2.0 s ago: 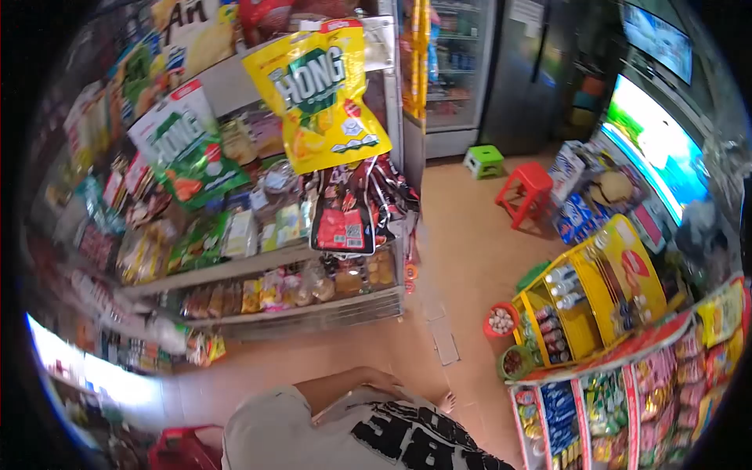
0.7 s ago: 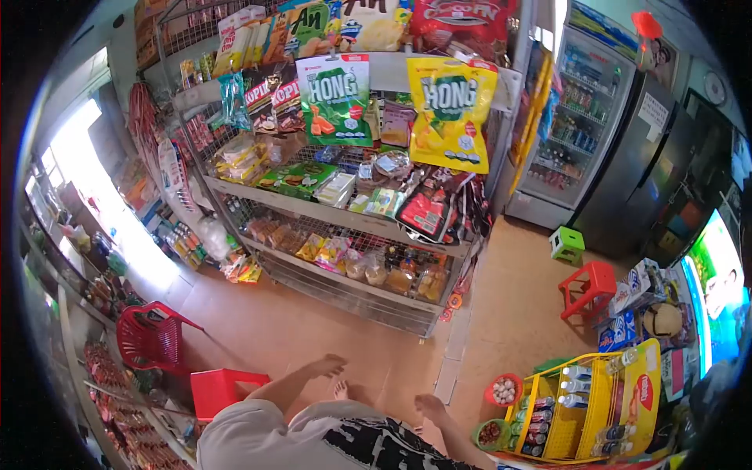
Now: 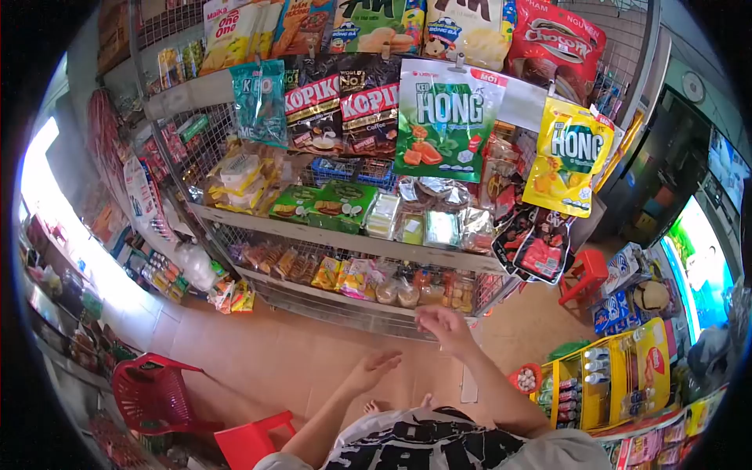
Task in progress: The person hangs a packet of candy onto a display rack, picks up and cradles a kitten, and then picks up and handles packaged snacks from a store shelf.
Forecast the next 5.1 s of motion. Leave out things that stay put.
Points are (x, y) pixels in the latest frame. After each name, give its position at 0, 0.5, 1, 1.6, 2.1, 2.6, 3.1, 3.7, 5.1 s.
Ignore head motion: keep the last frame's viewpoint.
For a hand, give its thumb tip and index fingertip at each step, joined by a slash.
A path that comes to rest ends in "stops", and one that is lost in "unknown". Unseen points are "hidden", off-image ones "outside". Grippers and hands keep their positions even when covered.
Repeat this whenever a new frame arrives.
round wrapped peanut candy pack: (435, 189) hidden hidden (402, 202) (393, 233) (402, 243) (397, 238) (413, 234) (390, 244)
left hand: (397, 362)/(400, 354) (407, 281)/(409, 264) (410, 256)/(415, 243) (370, 229)/(384, 230) (370, 232)/(380, 225) (388, 256)/(389, 232) (382, 235)/(389, 235) (398, 230)/(404, 228) (377, 217)/(409, 227)
right hand: (424, 320)/(418, 311) (409, 249)/(409, 233) (420, 181)/(421, 182) (396, 219)/(426, 188) (417, 249)/(415, 245) (423, 252)/(416, 241) (418, 250)/(418, 246) (426, 253)/(430, 244) (423, 250)/(430, 241)

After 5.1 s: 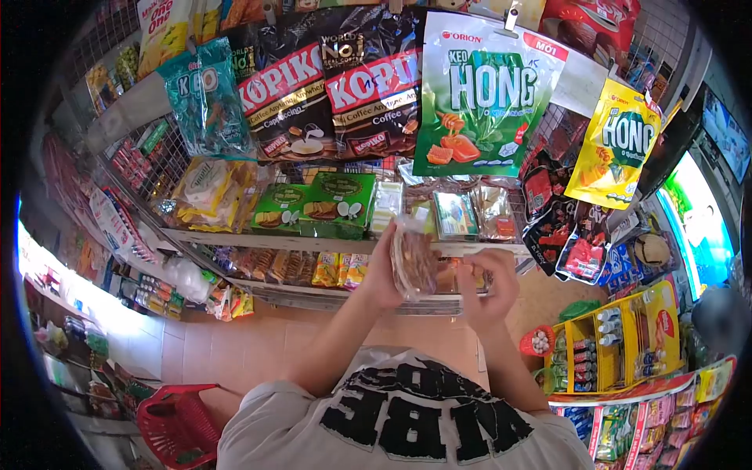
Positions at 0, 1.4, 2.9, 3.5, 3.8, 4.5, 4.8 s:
round wrapped peanut candy pack: hidden hidden (444, 251) (398, 279) (384, 281) (398, 266) (426, 264)
round wrapped peanut candy pack: hidden hidden hidden hidden (411, 175) (432, 183) (471, 232)
left hand: (388, 225)/(430, 233) (376, 243)/(410, 237) (401, 229)/(440, 232) (367, 260)/(396, 258) (351, 263)/(378, 259) (372, 245)/(398, 243) (408, 235)/(434, 237)
right hand: (460, 272)/(469, 262) (417, 185)/(436, 159) (430, 278)/(477, 225) (423, 203)/(428, 183) (411, 195)/(413, 161) (420, 200)/(436, 153) (471, 270)/(483, 196)

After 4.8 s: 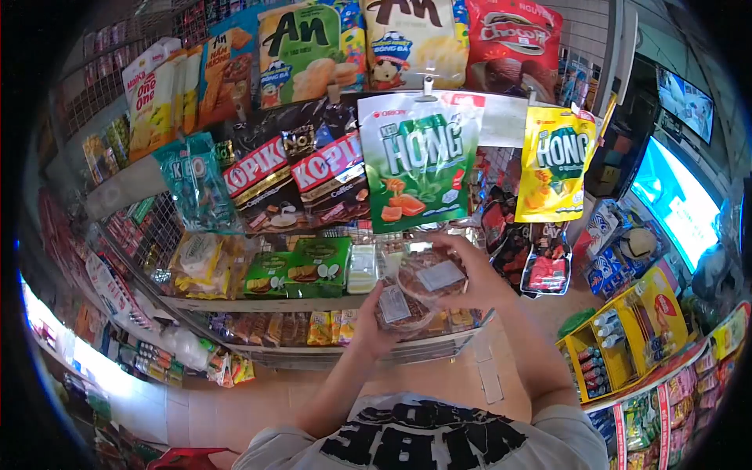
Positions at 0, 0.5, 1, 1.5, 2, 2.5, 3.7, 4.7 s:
round wrapped peanut candy pack: (431, 273) (423, 312) (407, 335) (390, 333) (392, 323) (393, 316) hidden hidden
round wrapped peanut candy pack: hidden hidden (438, 234) hidden hidden hidden (390, 318) (364, 335)
left hand: (381, 285)/(405, 283) (379, 305)/(419, 296) (364, 326)/(406, 313) (346, 325)/(385, 315) (349, 314)/(393, 308) (353, 310)/(388, 305) (346, 315)/(388, 306) (324, 337)/(358, 321)
right hand: (437, 305)/(437, 240) (419, 342)/(449, 288) (431, 297)/(445, 261) (401, 231)/(416, 227) (408, 229)/(420, 223) (410, 231)/(423, 208) (409, 312)/(432, 272) (405, 226)/(416, 206)

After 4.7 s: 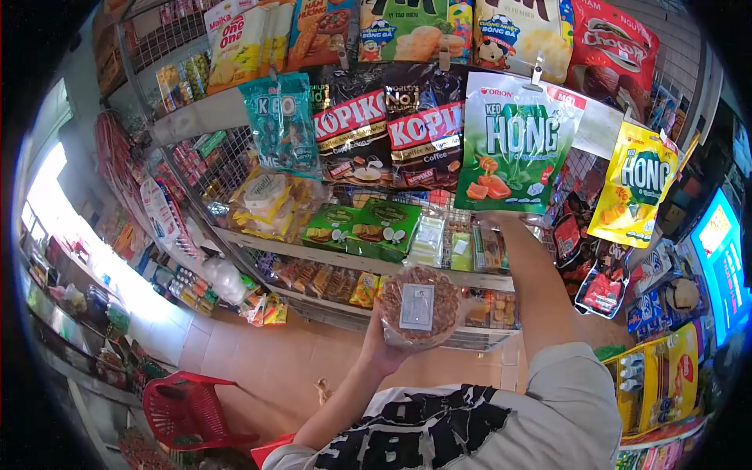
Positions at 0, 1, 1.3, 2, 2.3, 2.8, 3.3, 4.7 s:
round wrapped peanut candy pack: (418, 305) hidden hidden hidden hidden hidden hidden (437, 319)
round wrapped peanut candy pack: hidden (428, 296) (426, 302) (446, 315) (453, 321) (461, 320) (472, 337) (510, 335)
left hand: (377, 298)/(413, 291) (397, 292)/(437, 294) (389, 297)/(429, 301) unknown
right hand: (477, 209)/(491, 193) (409, 326)/(460, 273) (462, 337)/(487, 302) (490, 328)/(480, 312) (496, 332)/(484, 314) (511, 328)/(497, 310) (445, 379)/(517, 315) (467, 352)/(557, 326)

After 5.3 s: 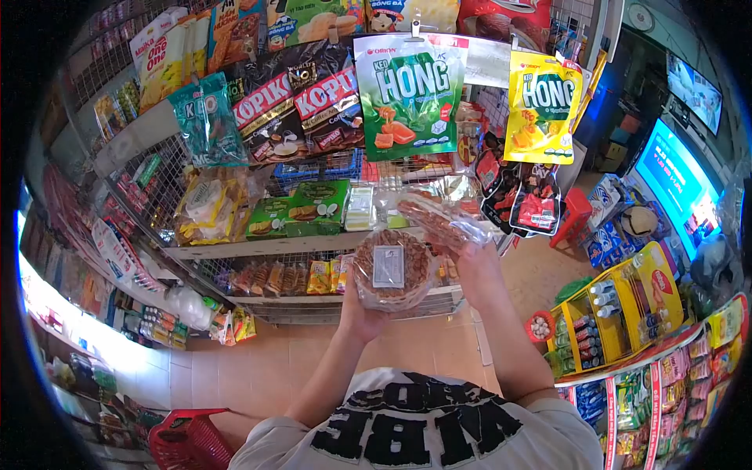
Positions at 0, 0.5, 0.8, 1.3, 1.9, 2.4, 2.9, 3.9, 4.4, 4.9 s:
round wrapped peanut candy pack: (391, 267) (390, 266) (390, 264) (374, 262) (371, 263) (369, 263) (359, 282) (357, 272) (377, 247) (395, 243)
round wrapped peanut candy pack: (444, 222) (438, 224) (428, 234) (416, 249) (397, 259) (397, 243) (396, 178) hidden hidden hidden
left hand: (344, 264)/(387, 256) (344, 263)/(390, 255) (343, 260)/(391, 254) (345, 259)/(386, 253) (348, 253)/(388, 246) (336, 256)/(375, 249) (319, 281)/(357, 271) (317, 275)/(351, 265) (339, 249)/(376, 241) (349, 250)/(386, 245)
right hand: (468, 238)/(448, 213) (453, 252)/(448, 221) (434, 276)/(450, 218) (404, 286)/(453, 238) (396, 304)/(433, 221) (393, 278)/(421, 205) (385, 195)/(413, 165) (375, 194)/(390, 168) (376, 290)/(390, 224) (391, 273)/(421, 218)

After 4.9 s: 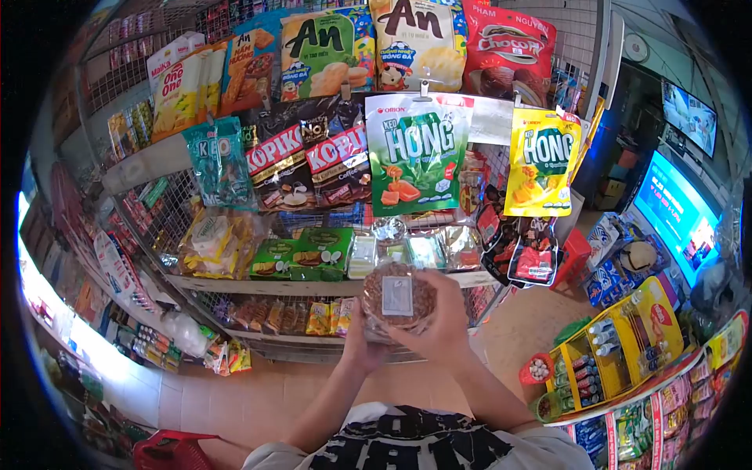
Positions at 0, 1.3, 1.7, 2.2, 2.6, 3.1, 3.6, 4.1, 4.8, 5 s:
round wrapped peanut candy pack: hidden hidden hidden hidden hidden (387, 322) (377, 332) (355, 335) (401, 309) (409, 312)
round wrapped peanut candy pack: hidden (353, 325) (358, 319) (385, 309) (407, 310) (432, 296) (400, 234) (381, 223) stops
round wrapped peanut candy pack: (397, 296) (384, 225) (385, 225) (385, 225) (385, 225) (385, 225) hidden hidden hidden hidden
left hand: (353, 300)/(388, 296) (316, 322)/(345, 313) (321, 315)/(354, 307) (350, 296)/(383, 291) (363, 294)/(399, 291) (360, 301)/(389, 298) (340, 319)/(369, 311) (311, 327)/(343, 316) (368, 290)/(396, 286) (382, 290)/(410, 288)
right hand: (393, 325)/(423, 275) (383, 241)/(400, 214) (389, 261)/(398, 232) (377, 347)/(403, 287) (395, 338)/(434, 287) (415, 318)/(451, 279) (388, 250)/(419, 221) (372, 233)/(400, 216) (400, 336)/(416, 284) (401, 345)/(423, 291)

